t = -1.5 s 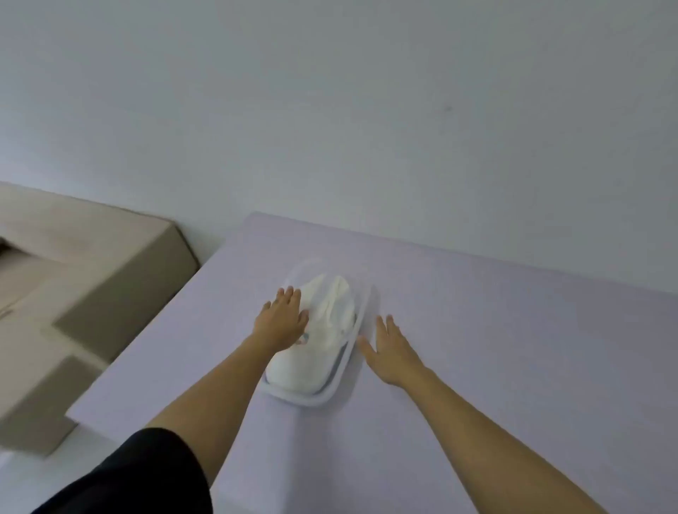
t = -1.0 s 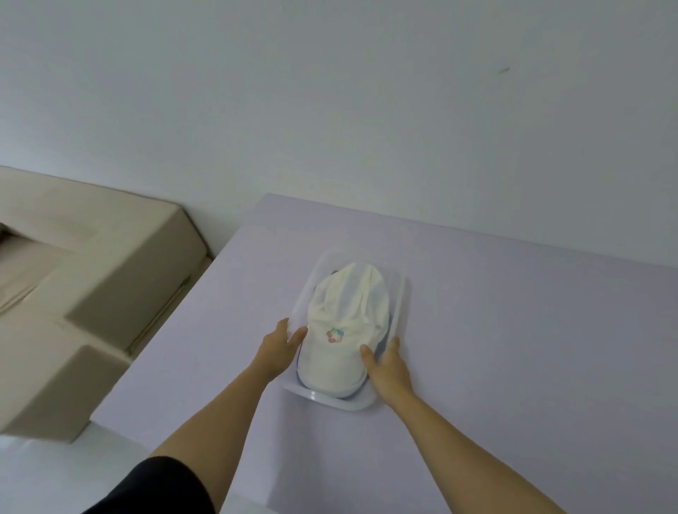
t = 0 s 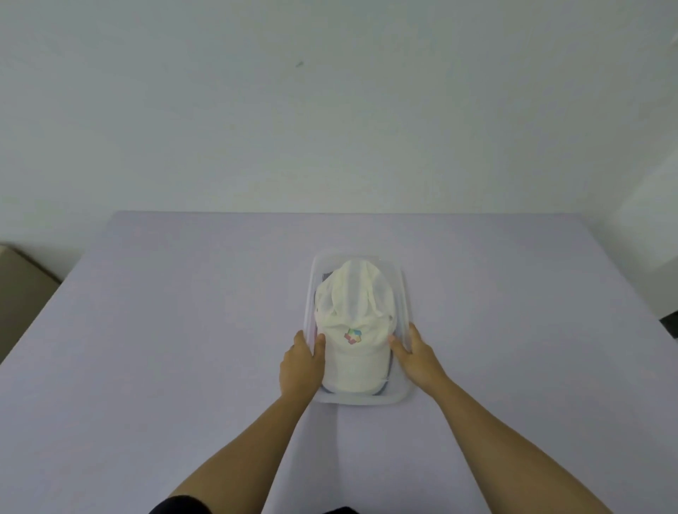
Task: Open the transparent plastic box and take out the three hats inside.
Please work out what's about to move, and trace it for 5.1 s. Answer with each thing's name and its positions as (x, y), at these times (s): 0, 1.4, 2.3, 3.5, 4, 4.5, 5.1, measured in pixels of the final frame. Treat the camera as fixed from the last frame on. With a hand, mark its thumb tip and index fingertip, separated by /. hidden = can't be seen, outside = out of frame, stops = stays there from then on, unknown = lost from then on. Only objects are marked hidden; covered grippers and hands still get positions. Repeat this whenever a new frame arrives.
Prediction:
transparent plastic lid: (357, 326) (356, 324) (254, 327) (262, 329) stops
white cap with colorful logo: (355, 325) (352, 327) (352, 327) (348, 324) (444, 262) (441, 278) (449, 275)
left hand: (321, 335)/(302, 333) (324, 357)/(303, 369) (209, 361)/(199, 345) (307, 321)/(296, 310) (309, 321)/(300, 312) stops
right hand: (390, 334)/(408, 321) (388, 330)/(405, 323) (401, 347)/(408, 330) (376, 311)/(381, 309) (488, 262)/(483, 261) (472, 268)/(482, 264) (368, 285)/(377, 274)

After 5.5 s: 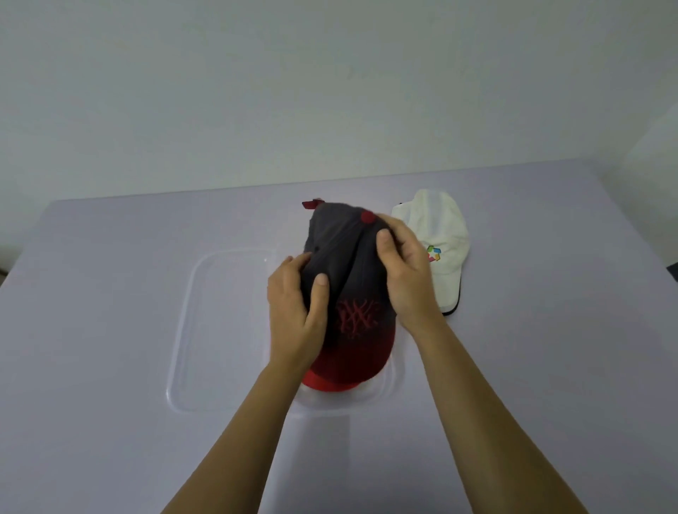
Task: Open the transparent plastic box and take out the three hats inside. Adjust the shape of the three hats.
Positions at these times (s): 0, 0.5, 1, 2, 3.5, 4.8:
dark gray cap with maroon brim: (350, 295) (482, 371) (472, 385) (472, 385) (494, 380) (499, 380)
red cap with black patch: (326, 385) (326, 385) (326, 385) (416, 266) (543, 260) (543, 260)
left hand: (319, 273)/(313, 253) (447, 337)/(445, 353) (379, 315)/(367, 297) (397, 178)/(376, 169) (510, 330)/(480, 302) (453, 444)/(504, 396)
right hand: (377, 231)/(366, 218) (503, 305)/(494, 292) (441, 303)/(435, 278) (437, 257)/(436, 249) (548, 329)/(548, 316) (512, 415)/(531, 370)

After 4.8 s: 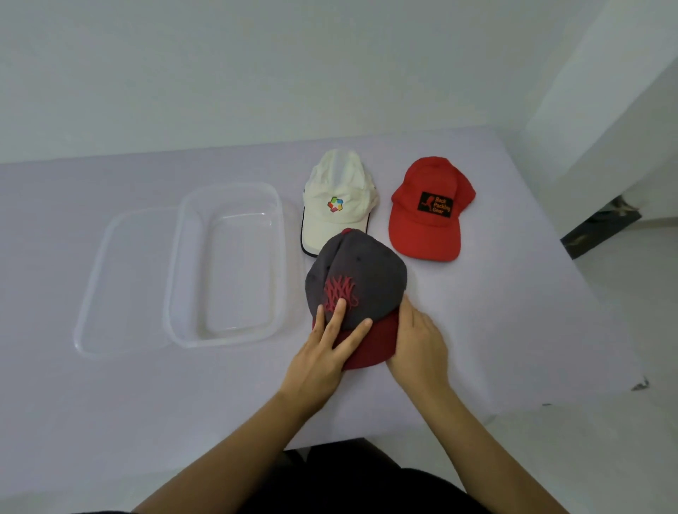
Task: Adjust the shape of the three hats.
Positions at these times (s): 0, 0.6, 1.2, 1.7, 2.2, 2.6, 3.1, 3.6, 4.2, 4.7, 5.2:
dark gray cap with maroon brim: (355, 295) (352, 241) (354, 225) (349, 230) (342, 236) (352, 239) (352, 248) (342, 255) (336, 269) (348, 287) (363, 309)
left hand: (334, 362)/(364, 311) (339, 302)/(341, 245) (320, 288)/(316, 245) (314, 282)/(311, 240) (325, 274)/(323, 220) (344, 294)/(324, 253) (331, 296)/(327, 265) (320, 289)/(325, 271) (303, 193)/(323, 207) (330, 207)/(348, 222) (340, 243)/(338, 259)
right hand: (383, 333)/(402, 295) (395, 291)/(399, 257) (395, 293)/(398, 231) (387, 300)/(389, 239) (378, 302)/(382, 244) (396, 294)/(406, 244) (390, 298)/(398, 248) (387, 309)/(390, 255) (378, 302)/(383, 250) (396, 239)/(389, 219) (374, 254)/(372, 257)

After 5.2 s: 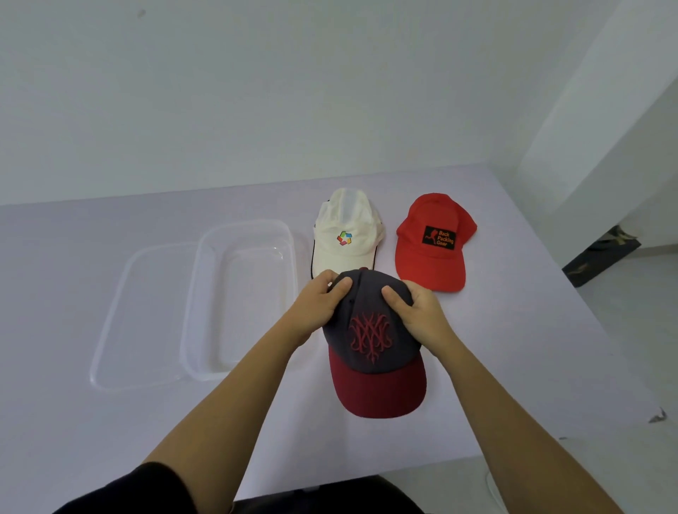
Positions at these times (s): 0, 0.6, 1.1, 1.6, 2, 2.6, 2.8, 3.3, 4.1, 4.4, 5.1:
dark gray cap with maroon brim: (373, 341) (364, 341) (361, 341) stops
red cap with black patch: (434, 242) (434, 242) (434, 242) (437, 236) (438, 240) (453, 240) (455, 238) (459, 230) (454, 241) (467, 231) (446, 247)
left hand: (349, 277)/(348, 292) (348, 292)/(334, 278) (357, 333)/(332, 293) (411, 279)/(407, 246) (422, 274)/(413, 251) (439, 272)/(428, 245) (442, 274)/(431, 244) (440, 270)/(426, 244) (441, 278)/(429, 245) (440, 265)/(426, 235) (408, 282)/(403, 240)
right hand: (382, 288)/(380, 290) (383, 304)/(392, 293) (366, 349)/(390, 304) (433, 291)/(456, 256) (442, 290)/(458, 265) (467, 279)/(475, 254) (464, 276)/(477, 252) (480, 267)/(487, 247) (475, 273)/(473, 256) (487, 273)/(493, 251) (487, 278)/(467, 280)

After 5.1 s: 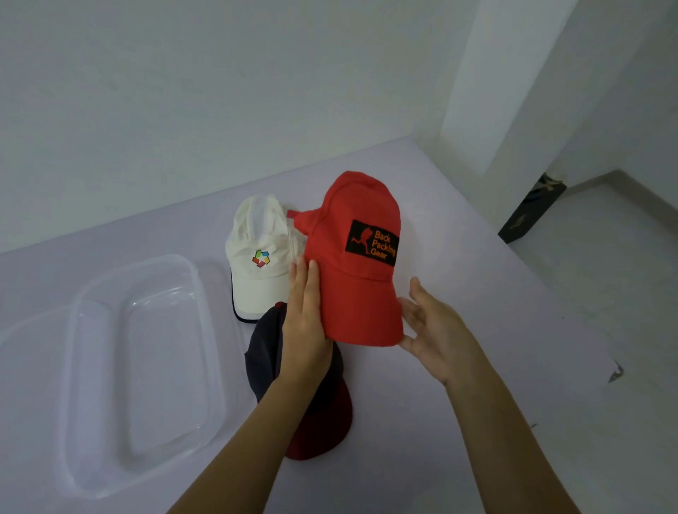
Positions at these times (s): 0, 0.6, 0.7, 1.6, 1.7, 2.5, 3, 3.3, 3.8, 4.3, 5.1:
red cap with black patch: (355, 259) (347, 289) (356, 290) (368, 345) (362, 337) (376, 341) (368, 360) (375, 349) (375, 354) (405, 357) (398, 350)
left hand: (326, 306)/(306, 260) (318, 201)/(306, 166) (339, 211)/(340, 187) (369, 213)/(364, 227) (369, 217)/(356, 228) (319, 257)/(344, 288) (331, 261)/(352, 274) (341, 264)/(338, 253) (343, 265)/(357, 286) (374, 286)/(379, 293) (359, 294)/(354, 288)
right hand: (408, 283)/(390, 288) (401, 304)/(385, 283) (403, 302)/(389, 279) (396, 244)/(371, 268) (391, 249)/(372, 266) (413, 230)/(386, 261) (401, 236)/(387, 276) (407, 239)/(400, 283) (402, 243)/(387, 275) (421, 270)/(405, 296) (413, 292)/(409, 300)

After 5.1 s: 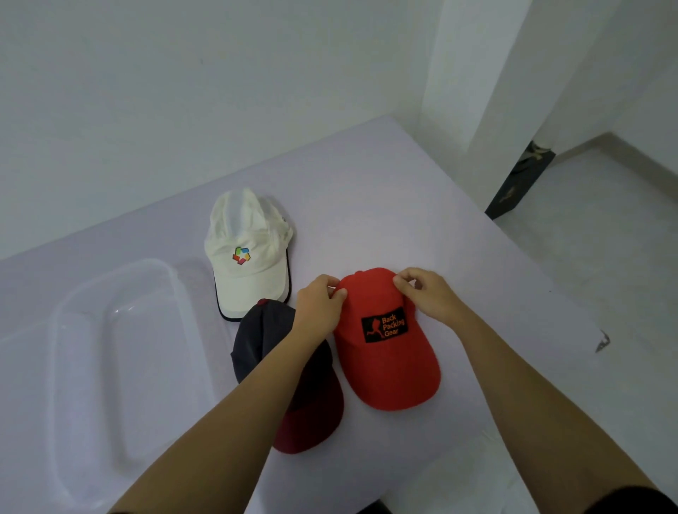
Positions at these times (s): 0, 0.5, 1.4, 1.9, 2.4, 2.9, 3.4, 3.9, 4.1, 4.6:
white cap with colorful logo: (247, 254) (247, 254) (228, 235) (228, 222) (195, 203) (188, 202) (191, 223) (168, 214) (168, 214) (157, 222)
red cap with black patch: (385, 337) (368, 343) stops
left hand: (340, 286)/(336, 279) (272, 238)/(268, 258) (220, 298)/(218, 261) (227, 292)/(210, 263) (196, 246)/(175, 220) (176, 260)/(157, 220) (182, 312)/(175, 262) (154, 293)/(132, 237) (172, 288)/(133, 238) (165, 273)/(129, 235)
right hand: (394, 279)/(391, 287) (373, 215)/(371, 210) (276, 279)/(248, 246) (267, 267)/(256, 223) (254, 248)/(240, 208) (230, 233)/(209, 198) (234, 264)/(226, 210) (219, 264)/(208, 207) (226, 260)/(211, 206) (211, 280)/(192, 214)

